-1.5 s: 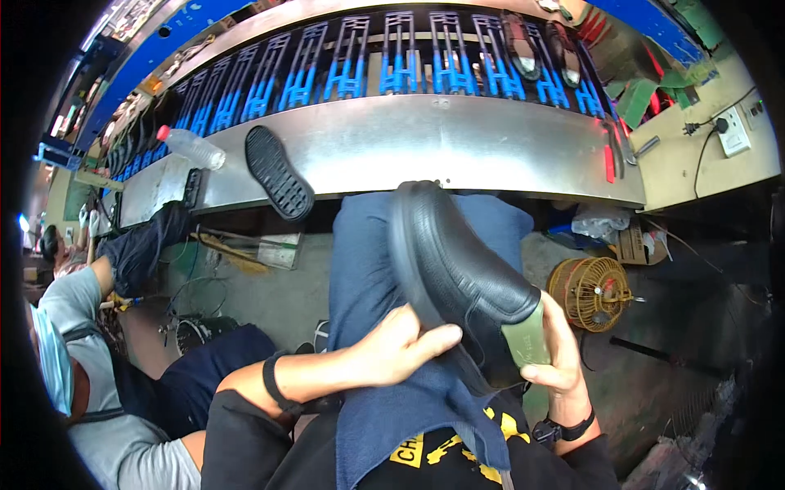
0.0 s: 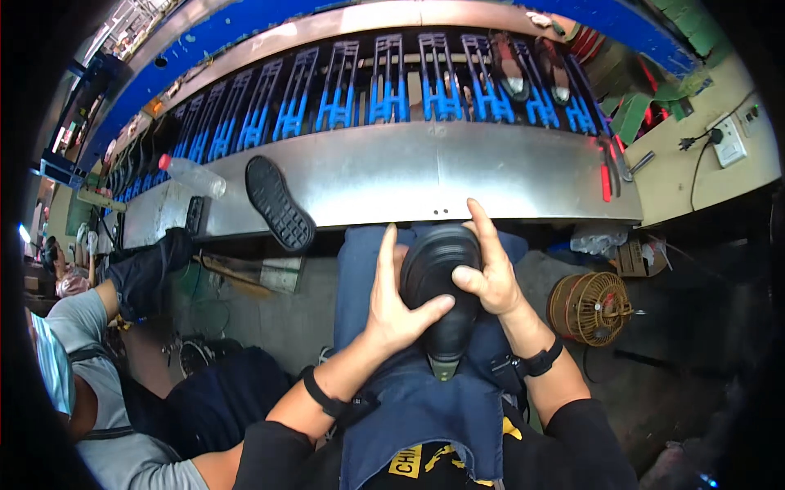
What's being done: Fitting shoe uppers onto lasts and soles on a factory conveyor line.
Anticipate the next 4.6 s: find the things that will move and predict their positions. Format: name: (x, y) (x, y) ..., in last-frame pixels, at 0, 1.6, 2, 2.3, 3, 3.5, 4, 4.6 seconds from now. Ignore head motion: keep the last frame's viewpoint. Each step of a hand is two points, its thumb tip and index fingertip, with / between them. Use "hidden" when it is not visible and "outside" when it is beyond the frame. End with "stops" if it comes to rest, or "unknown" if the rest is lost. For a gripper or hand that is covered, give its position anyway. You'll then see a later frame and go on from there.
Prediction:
black soled shoe on green last: (440, 292) (431, 153) (329, 111) (285, 98) stops
black shoe upper on green last: (510, 66) (510, 66) (524, 87) (499, 199) (552, 266) (568, 275) (547, 308) (496, 306)
black rubber sole: hidden outside outside outside outside outside (400, 291) (369, 309)
left hand: (449, 300)/(392, 230) (432, 169)/(414, 153) (321, 115)/(304, 98) (445, 196)/(437, 151) (485, 217)/(497, 167) outside (429, 335)/(428, 323) (294, 240)/(364, 237)
right hand: (448, 278)/(466, 202) (520, 142)/(527, 127) (516, 100)/(529, 85) (552, 280)/(542, 228) (568, 258)/(518, 240) (579, 264)/(527, 254) (557, 278)/(506, 284) (535, 281)/(480, 298)

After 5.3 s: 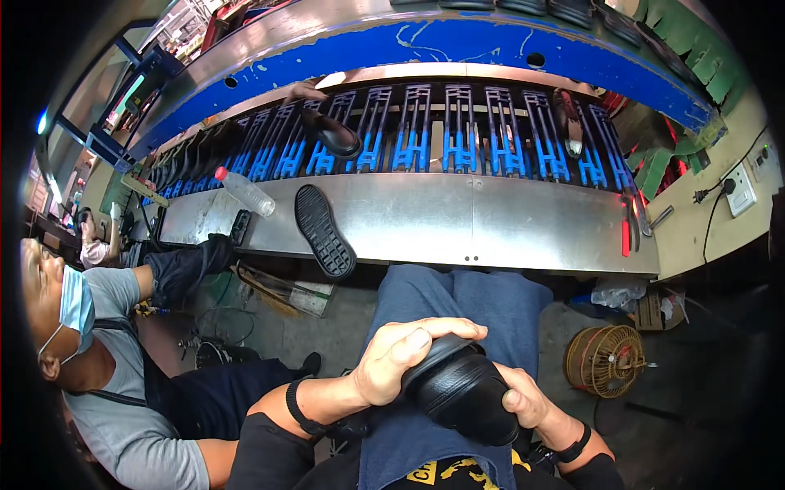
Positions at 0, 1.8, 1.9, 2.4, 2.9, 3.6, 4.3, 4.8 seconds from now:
black shoe upper on green last: (469, 394) (515, 365) (522, 356) (512, 368) (506, 367) stops
black rubber sole: (432, 358) (490, 335) (498, 327) (499, 321) (493, 315) (501, 332) (502, 341) (501, 345)
left hand: (419, 335)/(470, 334) (494, 393)/(478, 303) (497, 388)/(479, 293) (465, 351)/(498, 288) (467, 332)/(505, 275) (483, 351)/(514, 285) (481, 367)/(506, 298) (482, 397)/(482, 304)
right hand: (504, 395)/(465, 374) (543, 349)/(495, 343) (550, 334)/(503, 326) (552, 333)/(504, 328) (546, 336)/(500, 333) (557, 335)/(511, 326) (554, 337)/(518, 323) (562, 341)/(509, 329)

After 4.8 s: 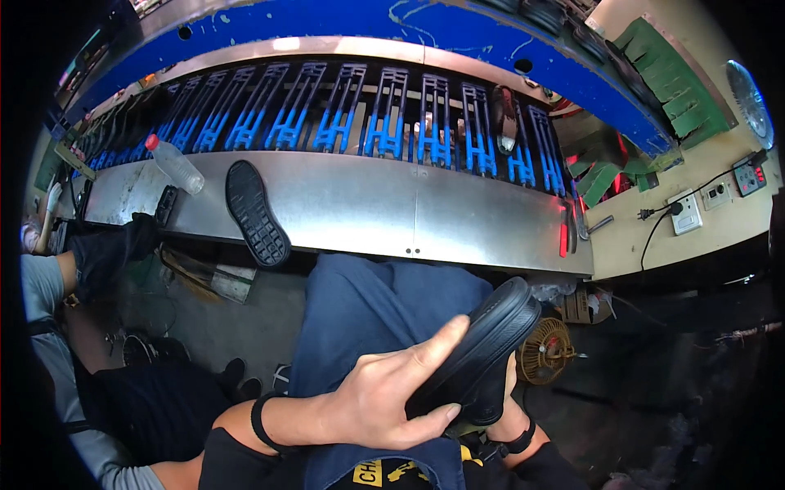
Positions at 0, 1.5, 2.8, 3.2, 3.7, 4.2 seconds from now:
black shoe upper on green last: (486, 367) (348, 354) (411, 323) (412, 290) (417, 288) (423, 271)
black rubber sole: (464, 348) (383, 331) (412, 327) (419, 340) (424, 335) (423, 284)
left hand: (447, 398)/(449, 309) (313, 303)/(374, 296) (398, 266)/(416, 264) (416, 355)/(413, 348) (416, 362)/(417, 342) (412, 294)/(412, 272)
right hand: (510, 338)/(457, 327) (387, 344)/(385, 287) (432, 259)/(422, 255) (434, 359)/(431, 347) (438, 362)/(440, 335) (429, 295)/(439, 266)

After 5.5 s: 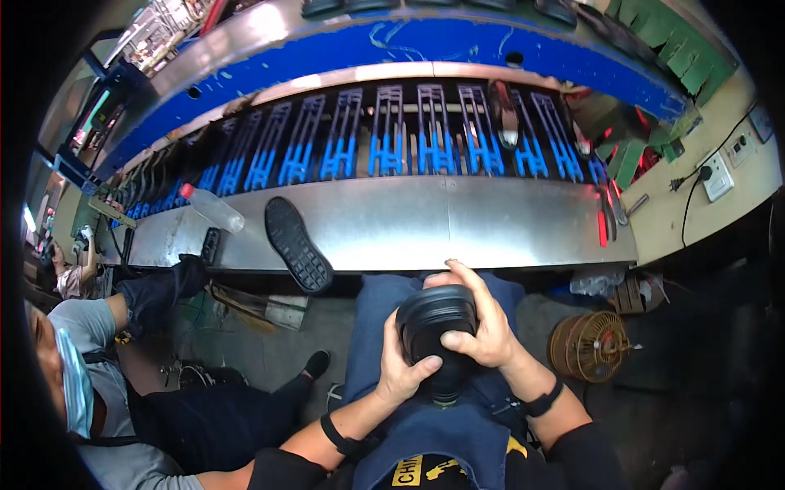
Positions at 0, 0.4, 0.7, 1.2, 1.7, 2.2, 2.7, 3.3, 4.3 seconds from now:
black shoe upper on green last: (442, 349) (445, 309) (451, 307) (417, 316) (516, 310) (467, 253) (431, 207) (339, 131) hidden
black rubber sole: (437, 306) (441, 273) (449, 274) (435, 292) (519, 291) (507, 263) (456, 210) hidden hidden
black shoe upper on green last: (503, 113) (503, 113) (503, 113) (503, 113) (503, 113) (503, 113) (503, 113) (515, 136) (489, 200)
black rubber sole: (323, 6) (323, 6) (323, 6) (323, 6) (323, 6) (323, 6) (323, 6) (323, 6) (306, 1)
left hand: (436, 354)/(407, 300) (454, 298)/(412, 244) (457, 296)/(423, 251) (369, 294)/(397, 281) (494, 347)/(494, 293) (467, 249)/(455, 230) (423, 185)/(413, 186) (375, 168)/(370, 149) (369, 23)/(342, 17)
right hand: (440, 339)/(451, 267) (457, 294)/(456, 253) (461, 291)/(457, 262) (505, 334)/(496, 306) (563, 276)/(535, 279) (524, 289)/(518, 245) (489, 222)/(493, 201) (519, 153)/(520, 147) (731, 185)/(735, 165)

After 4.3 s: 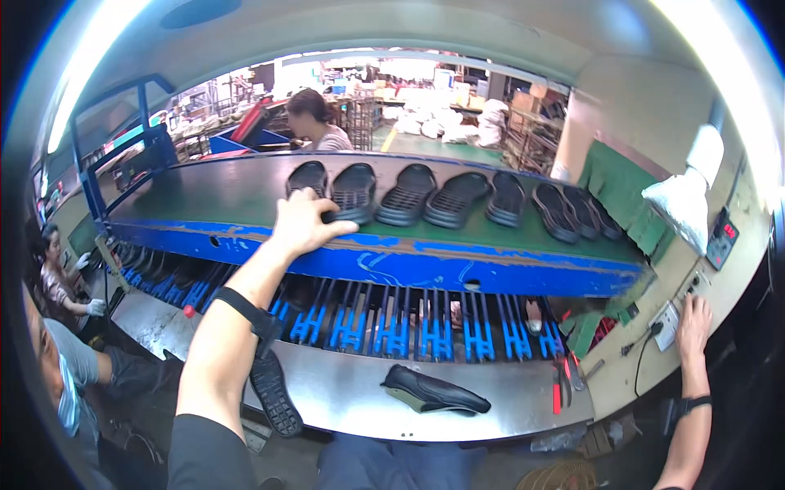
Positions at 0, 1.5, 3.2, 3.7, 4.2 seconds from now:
black shoe upper on green last: (435, 392) outside outside outside outside
black rubber sole: (307, 186) (367, 479) outside outside outside
left hand: (353, 229)/(333, 212) (350, 429)/(356, 418) (342, 465)/(385, 466) outside outside
right hand: (684, 315)/(688, 294) outside outside stops

